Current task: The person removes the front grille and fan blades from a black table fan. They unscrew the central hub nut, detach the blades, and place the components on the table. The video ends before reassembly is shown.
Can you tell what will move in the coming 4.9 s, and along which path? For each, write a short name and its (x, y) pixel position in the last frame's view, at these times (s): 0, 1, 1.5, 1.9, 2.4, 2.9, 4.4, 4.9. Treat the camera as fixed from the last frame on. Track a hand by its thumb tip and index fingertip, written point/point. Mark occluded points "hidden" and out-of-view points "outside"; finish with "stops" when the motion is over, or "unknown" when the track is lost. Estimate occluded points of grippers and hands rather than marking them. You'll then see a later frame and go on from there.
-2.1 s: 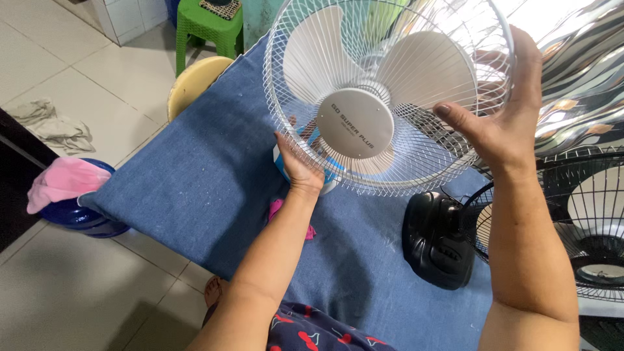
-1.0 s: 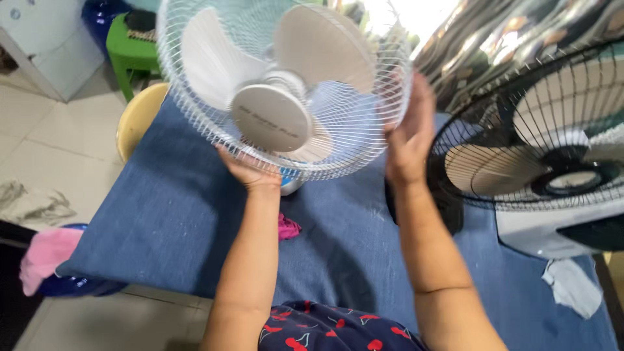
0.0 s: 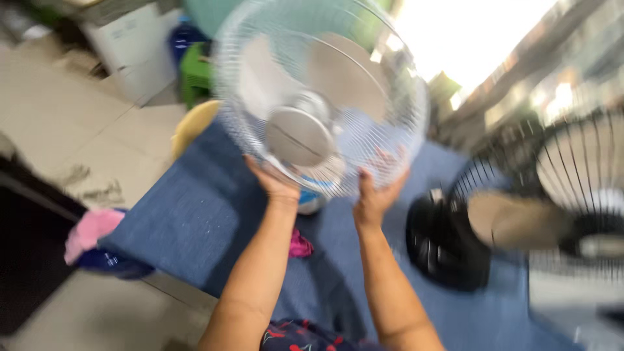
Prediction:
white table fan with blue base: (312, 115) (295, 140) (291, 138) (298, 128) (299, 125) (304, 131) (305, 127) (306, 122)
left hand: (245, 160)/(267, 145) (227, 169)/(267, 154) (219, 168)/(257, 151) (228, 157)/(258, 140) (228, 157)/(251, 145) (247, 168)/(276, 163) (247, 168)/(271, 159) (253, 168)/(270, 158)
right hand: (361, 167)/(397, 149) (336, 142)/(391, 101) (338, 141)/(392, 103) (340, 158)/(408, 114) (349, 143)/(400, 108) (358, 144)/(397, 110) (365, 142)/(405, 105) (365, 135)/(408, 97)

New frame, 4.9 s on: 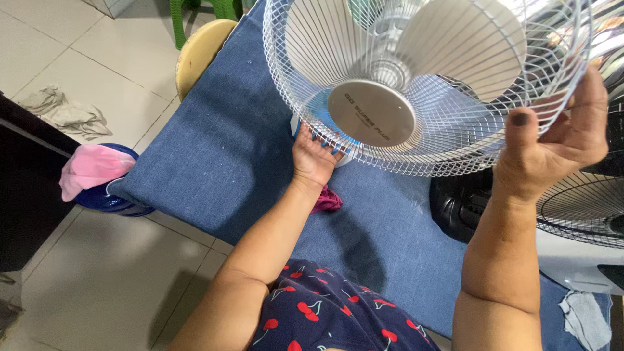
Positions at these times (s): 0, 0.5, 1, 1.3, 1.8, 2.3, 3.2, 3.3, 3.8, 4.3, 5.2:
white table fan with blue base: (394, 78) (389, 82) (384, 80) (388, 80) (384, 87) (386, 91) (385, 90) (387, 90) (385, 94) (385, 93) (389, 87)
left hand: (305, 127)/(320, 114) (305, 124)/(326, 113) (300, 122)/(321, 108) (302, 125)/(323, 110) (299, 128)/(321, 113) (302, 130)/(324, 116) (304, 129)/(327, 114) (302, 132)/(325, 116) (303, 127)/(328, 113) (302, 131)/(327, 117) (261, 81)/(291, 67)
right hand: (521, 111)/(579, 59) (508, 113)/(562, 60) (506, 99)/(584, 40) (512, 87)/(571, 22) (497, 28)/outside outside outside outside outside (449, 7)/outside (434, 72)/outside

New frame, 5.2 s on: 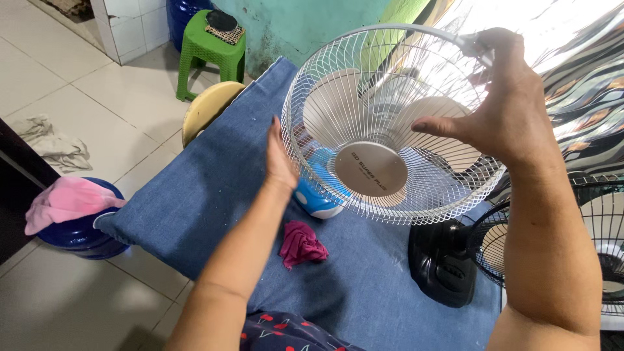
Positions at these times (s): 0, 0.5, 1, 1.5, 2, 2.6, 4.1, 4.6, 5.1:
white table fan with blue base: (382, 138) (387, 140) (388, 138) (395, 142) (399, 143) (397, 136) (395, 148) (406, 151) (405, 158)
left hand: (271, 119)/(297, 112) (292, 83)/(301, 77) (291, 77)/(301, 73) (322, 108)/(305, 66) (316, 98)/(297, 70) (315, 89)/(299, 66) (313, 86)/(299, 64) (320, 85)/(308, 68) (327, 90)/(316, 71)
right hand: (420, 130)/(480, 44) (422, 132)/(488, 41) (421, 130)/(489, 44) (420, 136)/(501, 40) (432, 136)/(535, 40) (439, 217)/(479, 178) (437, 220)/(469, 197) (461, 210)/(498, 192) (506, 195)/(505, 172)

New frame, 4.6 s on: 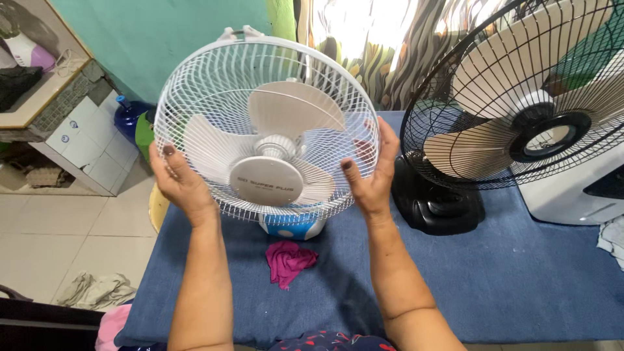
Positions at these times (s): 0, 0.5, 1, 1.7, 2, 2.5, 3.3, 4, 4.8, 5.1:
white table fan with blue base: (273, 146) (271, 154) (266, 149) (279, 158) (283, 156) (280, 155) (272, 158) (272, 164) (282, 158) (281, 156)
left hand: (167, 148)/(162, 138) (171, 150)/(165, 138) (169, 149)/(162, 139) (180, 145)/(175, 133) (173, 138)/(186, 131) (178, 133)/(185, 130) (176, 125)/(181, 119) (187, 122)/(184, 112) (238, 227)/(246, 190) (234, 218)/(235, 184)
right hand: (343, 163)/(377, 121) (361, 128)/(364, 104) (354, 89)/(345, 77) (327, 145)/(358, 74) (331, 144)/(356, 76) (333, 144)/(358, 76) (330, 148)/(353, 82) (328, 147)/(354, 84) (337, 140)/(361, 79) (327, 155)/(350, 87)

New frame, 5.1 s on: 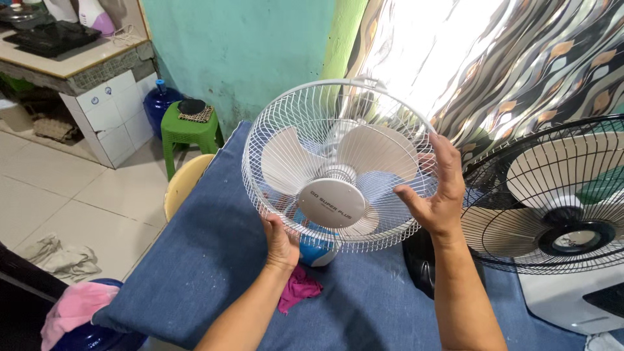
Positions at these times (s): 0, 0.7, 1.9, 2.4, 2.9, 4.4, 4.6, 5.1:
white table fan with blue base: (337, 177) (335, 177) (342, 167) (342, 162) (340, 165) (339, 171) (340, 176) (337, 179)
left hand: (270, 222)/(270, 190) (253, 212)/(264, 190) (271, 197)/(284, 186) (267, 195)/(277, 184) (249, 181)/(271, 167) (247, 134)/(277, 136) (254, 133)/(273, 136) (249, 120)/(281, 129)
right hand: (391, 190)/(431, 137) (404, 172)/(423, 121) (359, 148)/(378, 63) (357, 145)/(371, 68) (363, 150)/(366, 72) (364, 159)/(374, 87) (363, 164)/(374, 89) (362, 170)/(371, 92)

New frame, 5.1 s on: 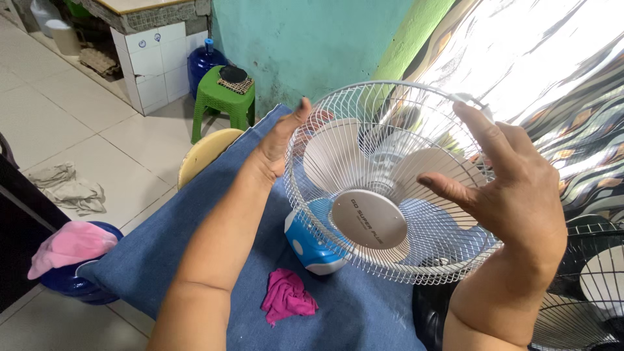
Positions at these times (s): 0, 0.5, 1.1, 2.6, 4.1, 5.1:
white table fan with blue base: (382, 190) (382, 194) (382, 194) (386, 191) (374, 179) (387, 187)
left hand: (306, 98)/(334, 118) (317, 103)/(334, 113) (332, 96)/(345, 107) (322, 135)/(324, 97) (269, 165)/(292, 147) (293, 197)/(315, 190)
right hand: (416, 189)/(461, 106) (421, 187)/(482, 99) (417, 185)/(478, 99) (417, 184)/(493, 97) (427, 266)/(421, 234) (412, 267)/(405, 232)

